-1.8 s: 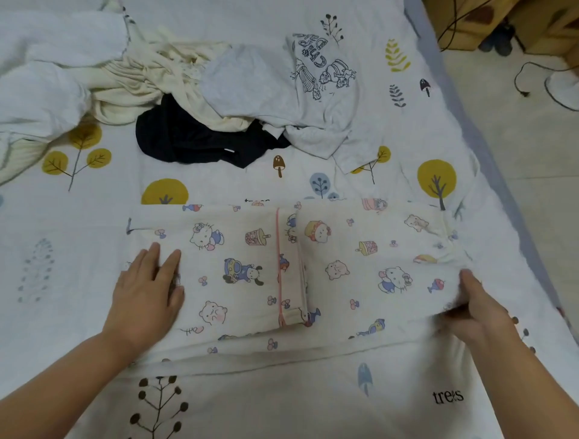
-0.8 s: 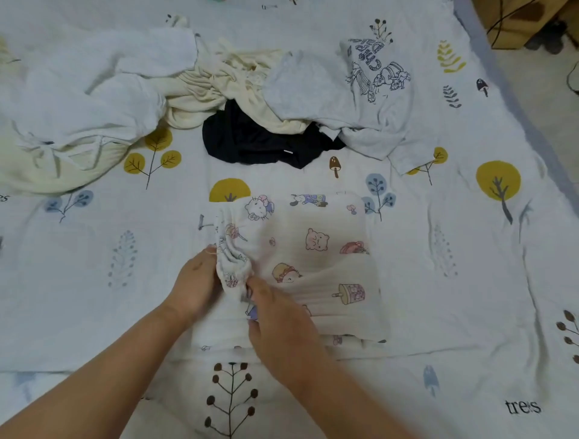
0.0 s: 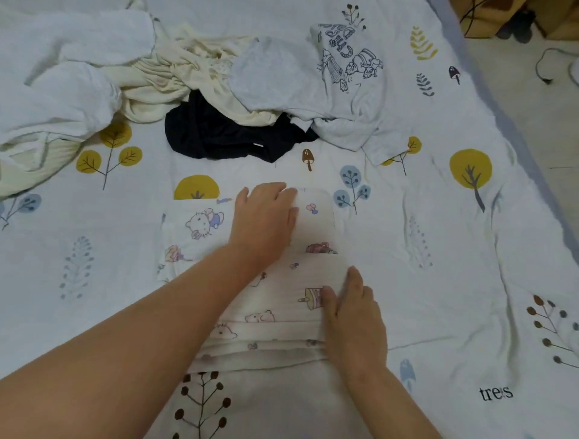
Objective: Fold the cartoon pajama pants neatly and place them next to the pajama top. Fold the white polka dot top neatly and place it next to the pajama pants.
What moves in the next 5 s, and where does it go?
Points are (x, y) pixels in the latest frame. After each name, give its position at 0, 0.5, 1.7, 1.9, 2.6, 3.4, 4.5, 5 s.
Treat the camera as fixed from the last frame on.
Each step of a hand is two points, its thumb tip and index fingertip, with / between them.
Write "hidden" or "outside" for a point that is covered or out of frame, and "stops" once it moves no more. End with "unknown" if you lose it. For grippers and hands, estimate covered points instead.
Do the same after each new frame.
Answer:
cartoon print pajama pants: (276, 281) (261, 287) (261, 272) (258, 271) (164, 245) outside outside outside
left hand: (290, 204)/(291, 194) (299, 177)/(293, 180) (195, 277)/(162, 226) (181, 273)/(155, 215) unknown
right hand: (327, 281)/(353, 260) (330, 306)/(350, 278) (305, 268)/(319, 224) (303, 264)/(301, 224) unknown

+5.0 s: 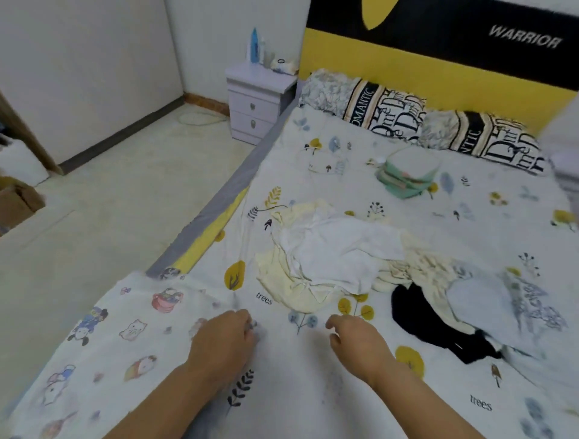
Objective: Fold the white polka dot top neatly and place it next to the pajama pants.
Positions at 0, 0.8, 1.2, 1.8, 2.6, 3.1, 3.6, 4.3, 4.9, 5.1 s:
white polka dot top: (337, 249) (337, 249) (337, 252) (404, 258) outside outside hidden outside (412, 419) (397, 425)
left hand: (253, 318)/(248, 334) (320, 274)/(326, 249) (326, 290)/(321, 287) (334, 209)/(335, 209) outside unknown
right hand: (332, 327)/(325, 320) (355, 288)/(361, 254) (347, 303)/(342, 295) (537, 211)/(539, 220) outside unknown

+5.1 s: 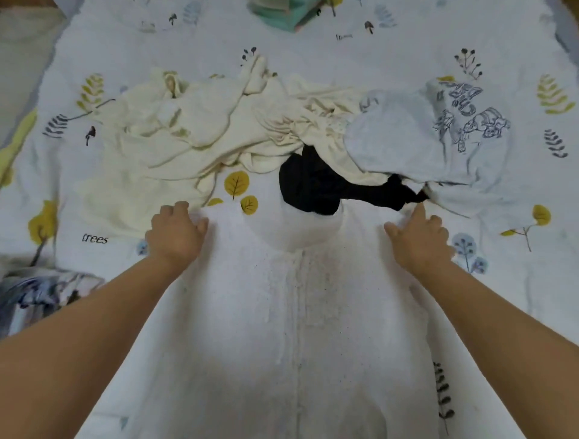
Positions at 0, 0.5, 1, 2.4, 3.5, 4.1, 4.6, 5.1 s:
white polka dot top: (294, 326) (293, 325) (295, 328) (299, 320) (291, 336) (303, 368) (302, 347) (294, 347)
left hand: (203, 219)/(183, 207) (210, 242)/(191, 210) (178, 257)/(170, 236) (230, 239)/(217, 215) (192, 320)/(183, 292) (221, 395)/(221, 377) (248, 407)/(244, 382) outside
right hand: (387, 222)/(417, 205) (387, 243)/(409, 215) (399, 261)/(404, 240) (369, 236)/(383, 238) (372, 331)/(379, 290) outside (389, 422)/outside outside

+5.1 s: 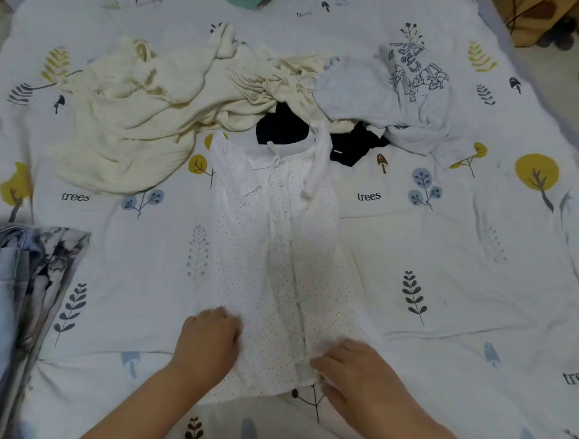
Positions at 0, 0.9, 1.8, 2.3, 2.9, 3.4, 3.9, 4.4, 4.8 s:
white polka dot top: (285, 267) (302, 264) (292, 264) (290, 268) (285, 207) (283, 186) (284, 186) (285, 221) (250, 214)
left hand: (221, 367)/(224, 356) (324, 184)/(306, 184) (321, 207)/(324, 181) (193, 335)/(243, 292) (235, 223)/(243, 222) (221, 156)/(222, 157) (234, 185)/(219, 182) (222, 210)/(210, 210) (212, 199)/(217, 186)
right hand: (320, 391)/(310, 381) (344, 293)/(363, 272) (334, 278)/(329, 264) (403, 328)/(343, 296) (356, 225)/(336, 226) (340, 162)/(338, 164) (322, 186)/(334, 189) (335, 224)/(337, 226) (273, 194)/(270, 181)

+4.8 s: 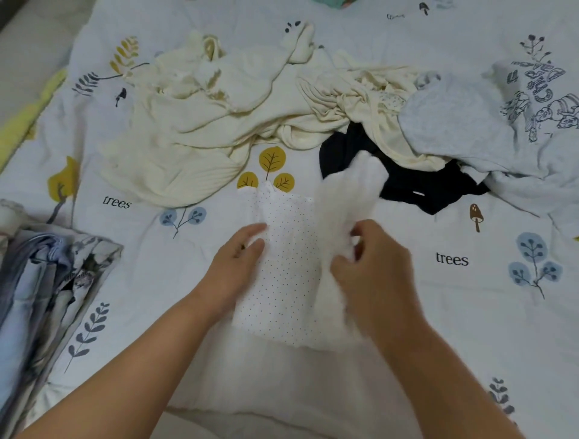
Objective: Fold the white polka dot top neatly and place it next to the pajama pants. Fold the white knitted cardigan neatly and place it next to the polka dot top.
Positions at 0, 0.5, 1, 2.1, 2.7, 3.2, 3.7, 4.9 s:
white polka dot top: (303, 267) (280, 268) (280, 267) hidden outside outside outside hidden
left hand: (260, 236)/(269, 219) (265, 219)/(268, 227) (276, 264)/(259, 212) unknown
right hand: (339, 253)/(337, 235) (303, 270)/(311, 235) (299, 270)/(320, 232) unknown

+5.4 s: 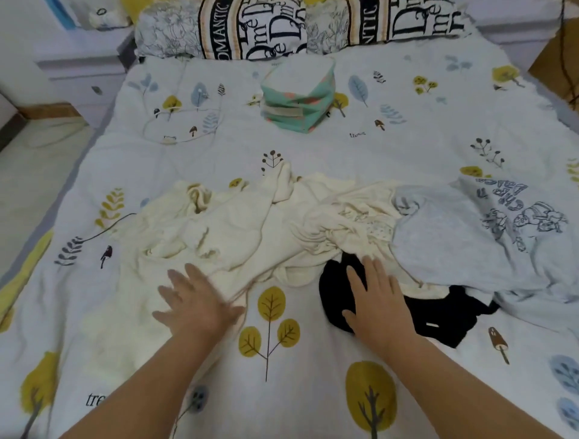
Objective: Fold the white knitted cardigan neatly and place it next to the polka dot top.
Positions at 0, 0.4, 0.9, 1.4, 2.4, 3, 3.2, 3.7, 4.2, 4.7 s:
cream white knitted cardigan: (190, 258) (188, 268) outside hidden hidden hidden hidden hidden hidden hidden
left hand: (239, 301)/(184, 268) (204, 309)/(208, 290) unknown
right hand: (348, 339)/(356, 286) (359, 338)/(353, 293) (188, 371)/(265, 174) unknown

